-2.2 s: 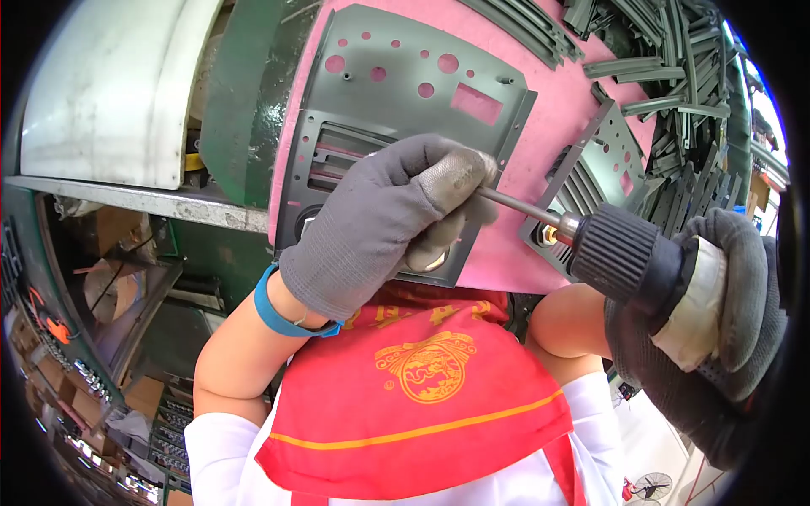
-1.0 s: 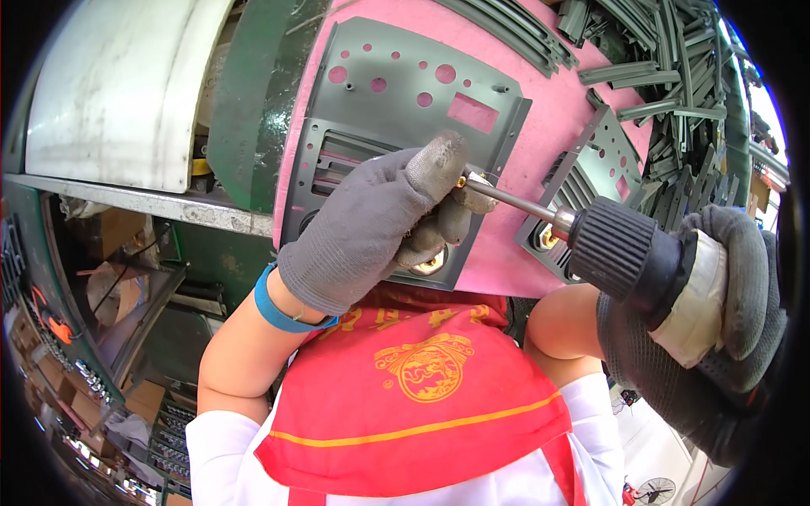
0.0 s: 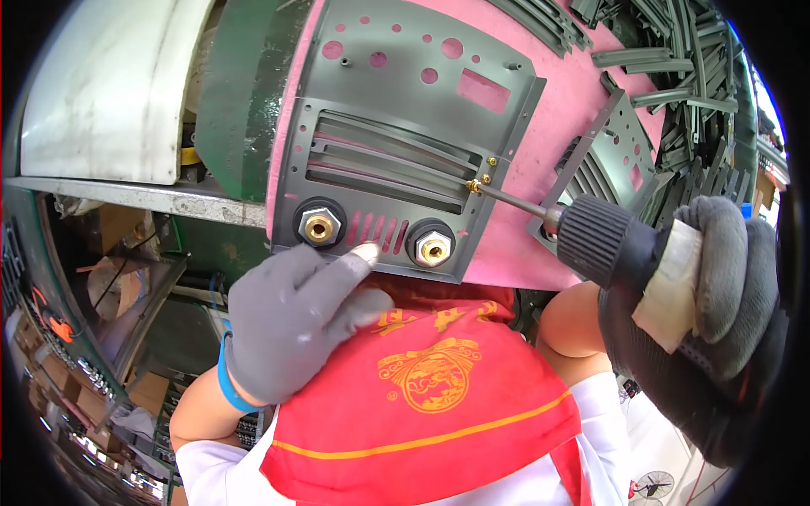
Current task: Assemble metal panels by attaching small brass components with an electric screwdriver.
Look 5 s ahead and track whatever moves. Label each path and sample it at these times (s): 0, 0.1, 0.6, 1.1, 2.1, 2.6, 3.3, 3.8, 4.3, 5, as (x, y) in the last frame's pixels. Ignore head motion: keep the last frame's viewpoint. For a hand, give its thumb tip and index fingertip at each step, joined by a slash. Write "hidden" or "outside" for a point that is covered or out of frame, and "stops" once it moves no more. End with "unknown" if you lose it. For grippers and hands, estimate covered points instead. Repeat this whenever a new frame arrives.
orange and black electric screwdriver: (643, 258) (637, 250) (621, 246) (595, 236) (668, 270) (679, 267) (677, 266) (607, 278) (588, 272) (552, 295)
gray vented metal panel: (402, 142) (401, 143) (410, 150) (407, 158) (414, 129) (414, 129) (414, 129) (409, 155) (397, 156) (402, 167)
left hand: (383, 306)/(376, 249) (357, 283)/(364, 248) (359, 280)/(371, 257) (342, 294)/(369, 259) (467, 170)/(490, 200) (454, 128)/(479, 139) (460, 132)/(495, 166) (343, 291)/(368, 258) (330, 292)/(357, 259) (331, 298)/(356, 265)
right hand: (663, 336)/(700, 357) (662, 337)/(700, 355) (661, 353)/(714, 333) (677, 380)/(680, 329) (734, 424)/(735, 393) unknown

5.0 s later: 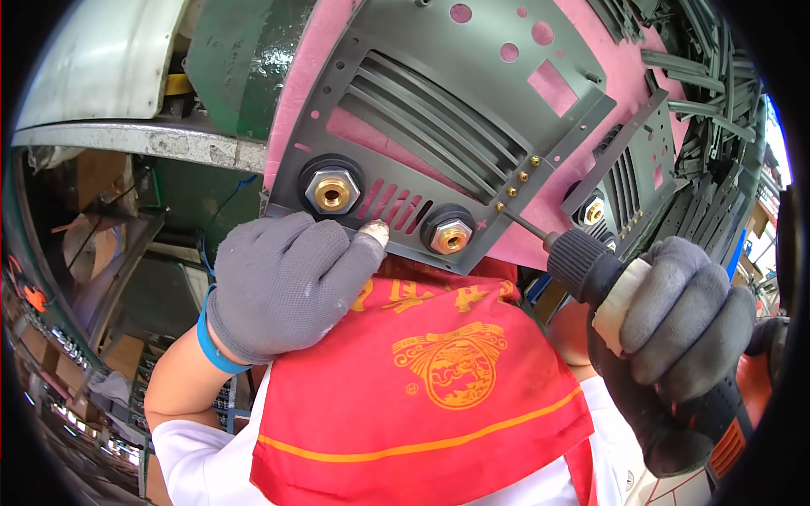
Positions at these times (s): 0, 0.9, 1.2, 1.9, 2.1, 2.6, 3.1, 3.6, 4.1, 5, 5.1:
orange and black electric screwdriver: (610, 286) (699, 279) (698, 265) (700, 269) (702, 292) (706, 247) (710, 170) (680, 129) (654, 96) hidden hidden
gray vented metal panel: (437, 120) (546, 69) (546, 69) (546, 69) (546, 69) (526, 92) (567, 98) (564, 101) (549, 93) (585, 82) (585, 82)
left hand: (337, 265)/(374, 228) (588, 102)/(586, 112) (604, 70)/(598, 115) (589, 58)/(603, 140) (606, 81)/(590, 158) (417, 137)/(412, 57) (476, 113)/(482, 48) (479, 108)/(475, 65) (433, 43)/(463, 51) outside/(541, 68) outside/(545, 71)
right hand: (641, 467)/(681, 377) (744, 207)/(776, 185) (749, 335)/(756, 377) (736, 398)/(745, 407) unknown

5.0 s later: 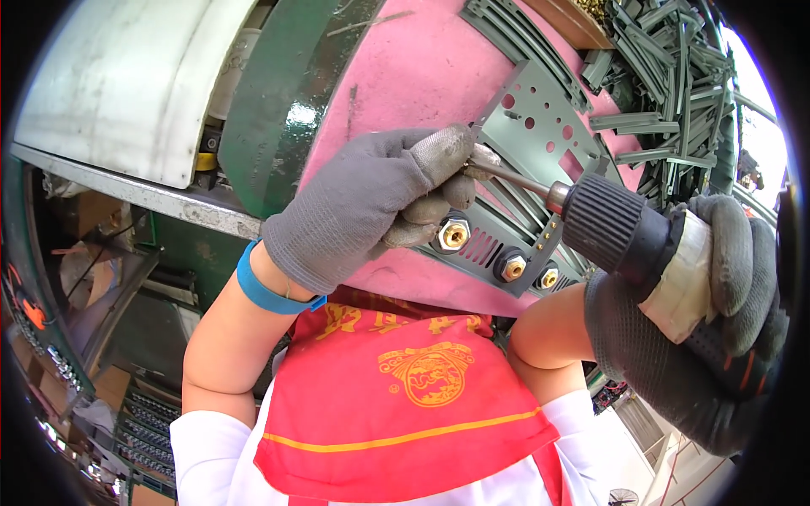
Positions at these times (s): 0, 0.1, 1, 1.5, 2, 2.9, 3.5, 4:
orange and black electric screwdriver: (652, 249) (647, 248) (599, 205) (560, 183) (604, 235) (654, 248) (612, 200) (573, 167)
left hand: (453, 126)/(489, 170) (455, 125)/(492, 173) (445, 189)/(447, 150) (442, 192)/(443, 151) (420, 125)/(443, 127) (471, 117)/(508, 155) (446, 184)/(452, 133) (454, 184)/(454, 143)
right hand: (683, 284)/(716, 309) (680, 289)/(713, 313) (603, 189)/(661, 219) (573, 176)/(636, 193) (620, 207)/(678, 227) (705, 282)/(726, 262) (728, 324)/(737, 280) (724, 238)/(686, 178)

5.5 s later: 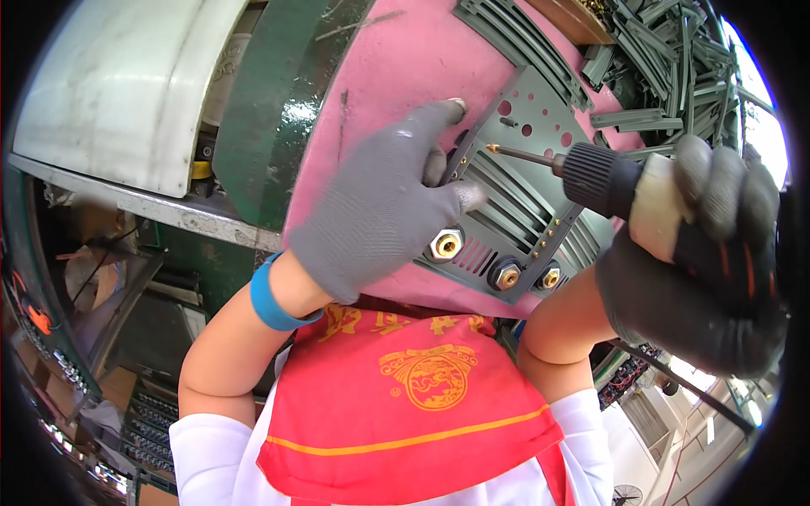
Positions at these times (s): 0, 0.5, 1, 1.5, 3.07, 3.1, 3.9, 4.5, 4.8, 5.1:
orange and black electric screwdriver: (639, 192) (582, 150) (684, 276) (705, 361) (621, 289) (619, 289) (641, 313) (641, 308) (637, 311) (643, 303)
gray vented metal panel: (513, 187) (516, 189) (439, 134) (385, 128) stops
gray vented metal panel: (585, 238) (585, 238) (585, 238) (585, 238) (569, 227) (569, 227) (570, 234) stops
left hand: (468, 170)/(459, 112) (463, 170)/(466, 123) (348, 107)/(319, 70) (568, 225)/(562, 223) (517, 260)/(518, 217) (517, 261)/(517, 219) (526, 210)/(533, 213) (553, 202)/(546, 240) (557, 207)/(552, 250) (545, 223)/(521, 196)
right hand: (752, 354)/(772, 290) (752, 323)/(732, 220) (744, 394)/(736, 327) (711, 421)/(726, 359) (687, 371)/(680, 333) (685, 370)/(678, 333) (699, 403)/(690, 380) (686, 423)/(682, 398) (690, 417)/(686, 389) (698, 385)/(692, 360)

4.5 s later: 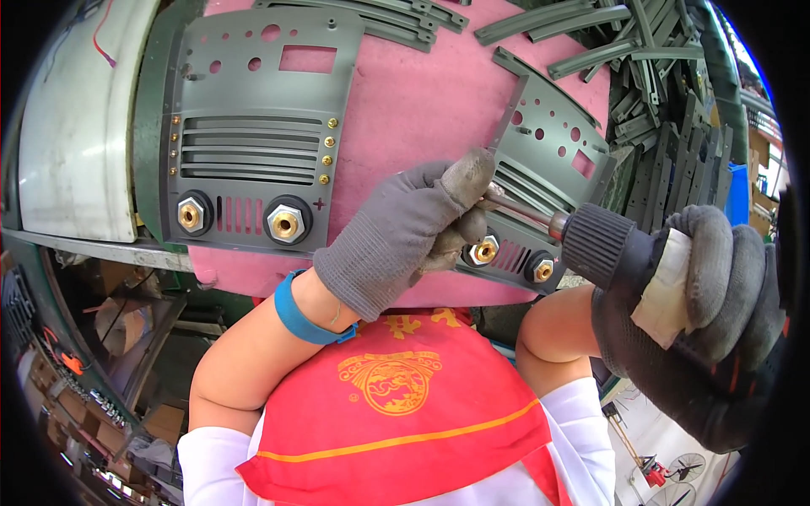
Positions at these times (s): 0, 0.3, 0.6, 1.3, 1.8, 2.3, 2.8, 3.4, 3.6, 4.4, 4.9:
orange and black electric screwdriver: (643, 263) (637, 270) (646, 260) (606, 220) (595, 217) (651, 259) (641, 245) (621, 213) (614, 214) (621, 189) (636, 215)
left hand: (473, 148)/(493, 199) (477, 151)/(497, 209) (477, 178)/(461, 156) (475, 217)/(471, 179) (453, 185)/(476, 178) (479, 147)/(494, 171) (467, 141)/(500, 192) (481, 215)/(478, 150) (481, 207)/(478, 151) (486, 205)/(483, 154) (472, 185)/(479, 162)
right hand: (722, 437)/(719, 393) (728, 425)/(724, 378) (741, 371)/(731, 330) (738, 324)/(717, 273) (743, 332)/(717, 263) (732, 403)/(722, 334) (731, 411)/(719, 329) (742, 341)/(706, 256) (736, 335)/(686, 243) (760, 271)/(719, 206) (747, 312)/(717, 234)

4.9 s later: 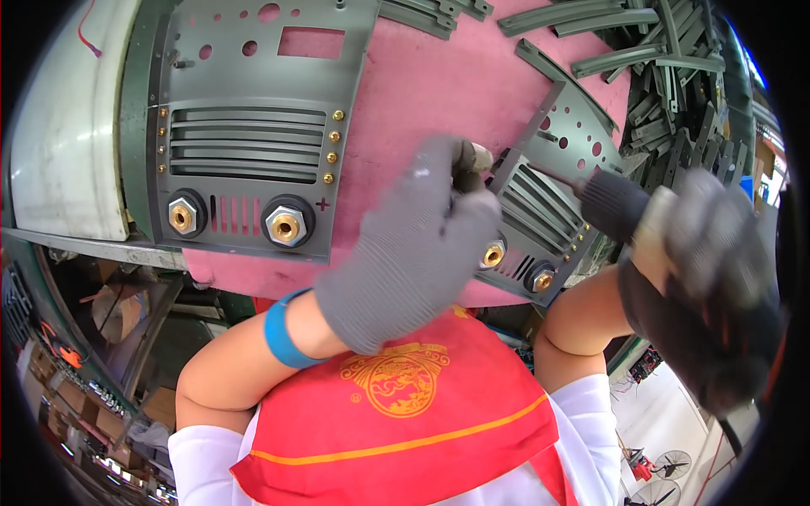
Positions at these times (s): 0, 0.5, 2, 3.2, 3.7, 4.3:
orange and black electric screwdriver: (645, 225) (653, 263) (620, 224) hidden hidden hidden
gray vented metal panel: (551, 196) (550, 197) (547, 199) (530, 192) (239, 118) hidden
left hand: (485, 190)/(492, 163) (494, 151)/(517, 163) (490, 208)/(491, 161) unknown
right hand: (744, 355)/(729, 271) (702, 433)/(711, 353) (731, 356)/(696, 239) (565, 243)/(591, 215) (351, 157)/(415, 52) outside

